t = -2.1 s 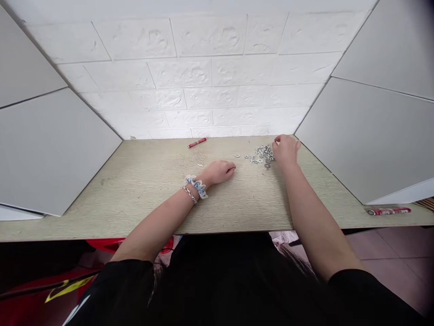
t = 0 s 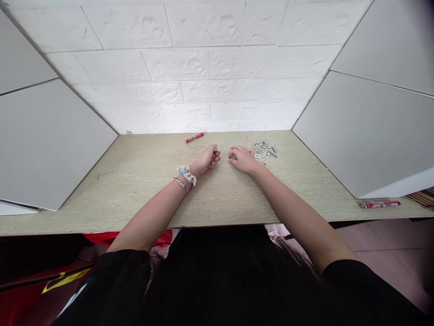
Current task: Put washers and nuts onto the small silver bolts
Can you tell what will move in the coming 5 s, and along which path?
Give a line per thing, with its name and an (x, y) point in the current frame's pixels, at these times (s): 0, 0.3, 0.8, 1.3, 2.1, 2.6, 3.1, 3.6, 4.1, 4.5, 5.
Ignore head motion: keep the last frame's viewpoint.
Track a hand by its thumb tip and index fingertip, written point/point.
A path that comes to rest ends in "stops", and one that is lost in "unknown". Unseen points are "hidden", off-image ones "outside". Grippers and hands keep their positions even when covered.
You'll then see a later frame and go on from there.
left hand: (218, 146)/(217, 155) (218, 145)/(217, 154) (220, 149)/(219, 152) (223, 147)/(222, 155) (225, 150)/(228, 158) (230, 152)/(230, 162) (232, 151)/(234, 160) (224, 147)/(228, 152) stops
right hand: (228, 159)/(229, 160) (229, 160)/(229, 159) (225, 158)/(225, 156) (220, 159)/(222, 159) (223, 155)/(223, 155) (224, 152)/(225, 153) (223, 149)/(221, 155) (235, 143)/(229, 145) (257, 148)/(251, 148) (255, 149)/(250, 151) (269, 136)/(261, 135)

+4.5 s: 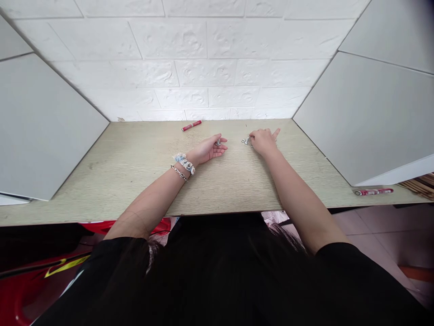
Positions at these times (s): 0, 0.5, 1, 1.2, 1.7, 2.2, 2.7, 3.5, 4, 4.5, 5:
right hand: (254, 137)/(249, 140) (269, 124)/(260, 123) (268, 135)/(262, 138) (268, 134)/(264, 135) (266, 134)/(263, 131) (264, 134)/(261, 133) (265, 134)/(263, 135) (274, 135)/(268, 136) (272, 132)/(270, 129) (275, 135)/(270, 130) (273, 137)/(266, 133)

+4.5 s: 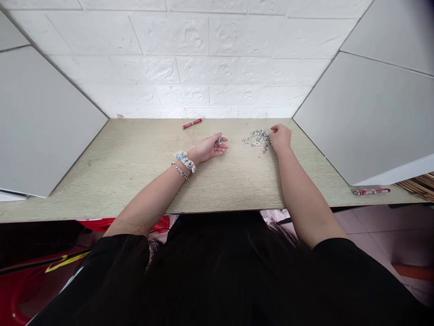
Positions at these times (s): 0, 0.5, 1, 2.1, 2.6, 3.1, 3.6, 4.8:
small silver nut: hidden hidden hidden (267, 132) (221, 137) (223, 138) hidden hidden
right hand: (275, 135)/(270, 129) (273, 136)/(266, 132) (270, 137)/(267, 138) (270, 133)/(266, 132) (222, 140)/(220, 139) (225, 141)/(221, 136) (225, 141)/(223, 124) (224, 141)/(222, 144)

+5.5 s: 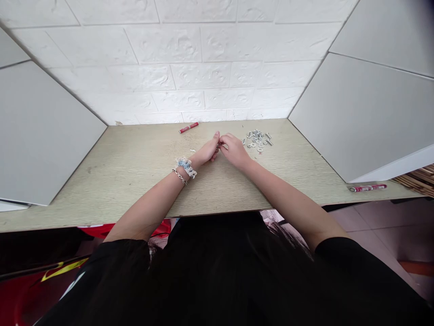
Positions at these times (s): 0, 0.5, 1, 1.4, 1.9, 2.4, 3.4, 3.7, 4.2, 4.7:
left hand: (220, 130)/(217, 150) (225, 133)/(220, 152) (217, 129)/(218, 151) (217, 129)/(218, 150) (218, 130)/(222, 151) (222, 142)/(223, 146) (221, 137)/(219, 142) (220, 137)/(219, 144) stops
right hand: (222, 146)/(217, 147) (219, 146)/(220, 150) (218, 147)/(216, 138) (220, 147)/(217, 146) (217, 147)/(216, 146) (223, 142)/(220, 142) (224, 142)/(221, 140) (222, 142)/(221, 139) (223, 135)/(225, 148) (220, 138)/(217, 139)

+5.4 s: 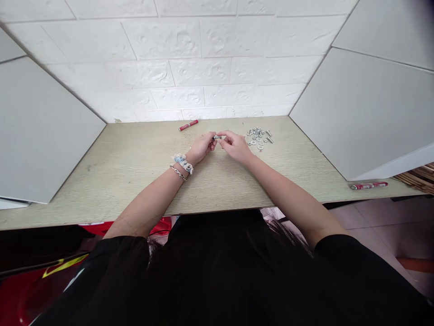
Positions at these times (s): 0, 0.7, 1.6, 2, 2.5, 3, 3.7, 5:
left hand: (216, 133)/(214, 141) (216, 133)/(211, 141) (215, 132)/(211, 140) (216, 134)/(211, 143) (218, 136)/(216, 142) (221, 133)/(222, 140) (222, 136)/(223, 141) (221, 134)/(221, 134)
right hand: (219, 141)/(215, 137) (221, 139)/(217, 136) (220, 141)/(216, 143) (221, 140)/(218, 139) (219, 140)/(219, 141) (219, 142)/(222, 144) (219, 143)/(218, 141) (227, 128)/(223, 129)

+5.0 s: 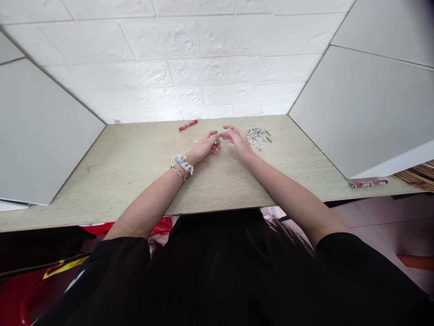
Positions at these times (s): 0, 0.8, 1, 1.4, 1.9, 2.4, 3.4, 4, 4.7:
left hand: (220, 134)/(221, 134) (221, 135)/(223, 134) (222, 136)/(223, 136) (223, 137)/(223, 135) (222, 137)/(223, 135) (222, 136)/(222, 135) (221, 135)/(221, 134) (221, 136)/(221, 134) (222, 138)/(224, 146)
right hand: (226, 128)/(222, 129) (222, 139)/(218, 134) (220, 141)/(216, 137) (218, 145)/(218, 145) (218, 143)/(218, 146) (227, 138)/(222, 135) (218, 142)/(222, 145) stops

